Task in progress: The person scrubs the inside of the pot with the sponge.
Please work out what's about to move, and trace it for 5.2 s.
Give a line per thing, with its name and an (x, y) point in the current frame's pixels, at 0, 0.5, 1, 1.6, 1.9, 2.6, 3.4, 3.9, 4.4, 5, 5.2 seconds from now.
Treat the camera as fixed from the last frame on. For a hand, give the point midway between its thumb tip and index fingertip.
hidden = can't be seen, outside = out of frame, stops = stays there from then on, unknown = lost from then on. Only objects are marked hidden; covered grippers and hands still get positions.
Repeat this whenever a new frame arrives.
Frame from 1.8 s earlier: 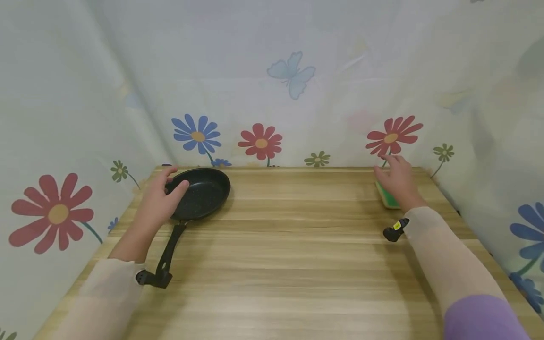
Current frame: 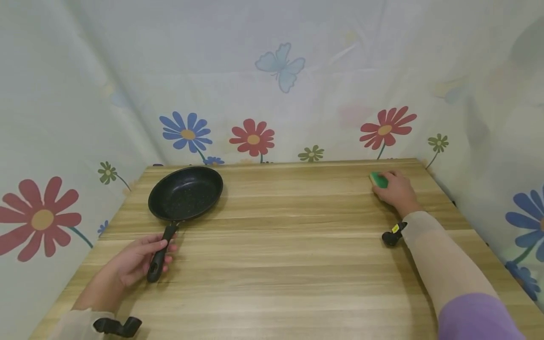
black frying pan: (185, 195) (187, 193) (204, 189) (241, 184) (261, 185) (293, 187) (301, 191) stops
green and yellow sponge: (381, 182) (382, 179) (378, 173) (368, 166) (360, 163) (343, 161) (309, 167) (294, 172) (288, 178) (286, 180) (284, 180)
left hand: (169, 238) (169, 237) (182, 233) (215, 224) (233, 222) (259, 221) (266, 224) stops
right hand: (370, 180) (370, 178) (365, 172) (354, 164) (347, 161) (330, 160) (299, 166) (285, 171) (282, 178) (278, 181) (277, 183)

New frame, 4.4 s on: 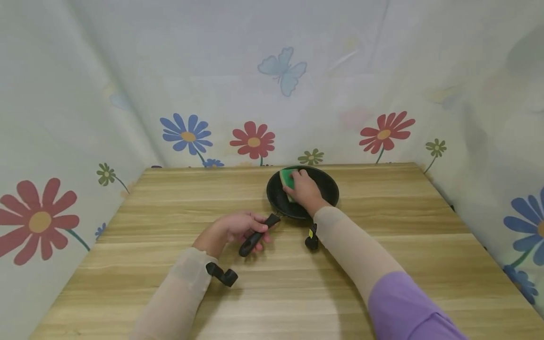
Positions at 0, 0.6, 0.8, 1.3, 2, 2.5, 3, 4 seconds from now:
green and yellow sponge: (289, 180) (287, 183) (285, 184) (280, 192) (278, 197) (278, 198) (278, 200) (286, 206)
right hand: (282, 181) (279, 184) (277, 185) (274, 194) (275, 200) (275, 200) (277, 203) (285, 208)

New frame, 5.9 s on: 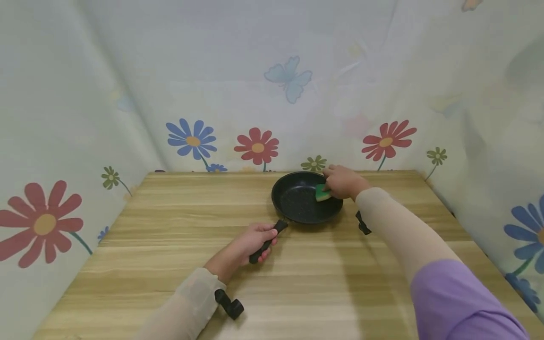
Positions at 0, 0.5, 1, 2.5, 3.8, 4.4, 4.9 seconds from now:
green and yellow sponge: (323, 193) (312, 185) (301, 183) (282, 195) (299, 179) (282, 193) (283, 204)
right hand: (320, 191) (308, 183) (296, 183) (280, 196) (294, 181) (278, 199) (281, 210)

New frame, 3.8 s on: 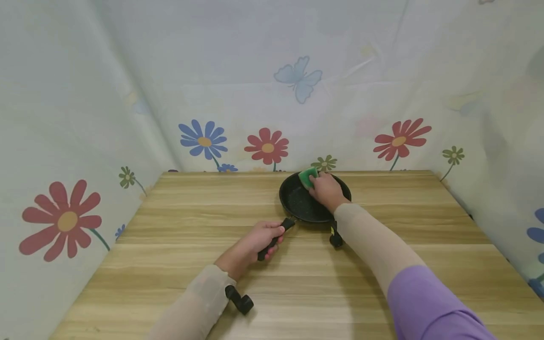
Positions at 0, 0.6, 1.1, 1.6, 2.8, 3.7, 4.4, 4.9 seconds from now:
green and yellow sponge: (309, 178) (292, 193) (293, 204) (302, 209) (307, 185) (323, 198) (304, 207) (297, 204)
right hand: (304, 181) (287, 198) (291, 210) (300, 215) (303, 187) (323, 203) (299, 212) (292, 211)

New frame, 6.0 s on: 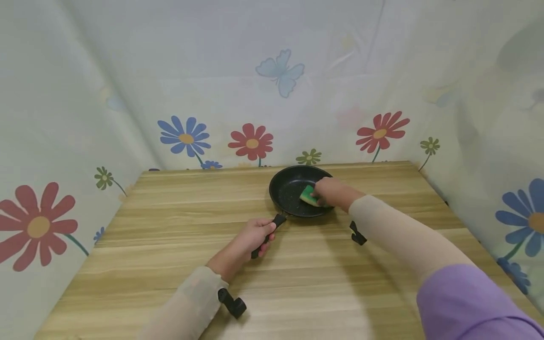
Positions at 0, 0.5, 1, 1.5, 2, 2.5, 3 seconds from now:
green and yellow sponge: (310, 195) (306, 184) (288, 189) (297, 200) (308, 185) (294, 181) (285, 198)
right hand: (308, 199) (304, 187) (282, 192) (296, 204) (307, 187) (293, 188) (283, 201)

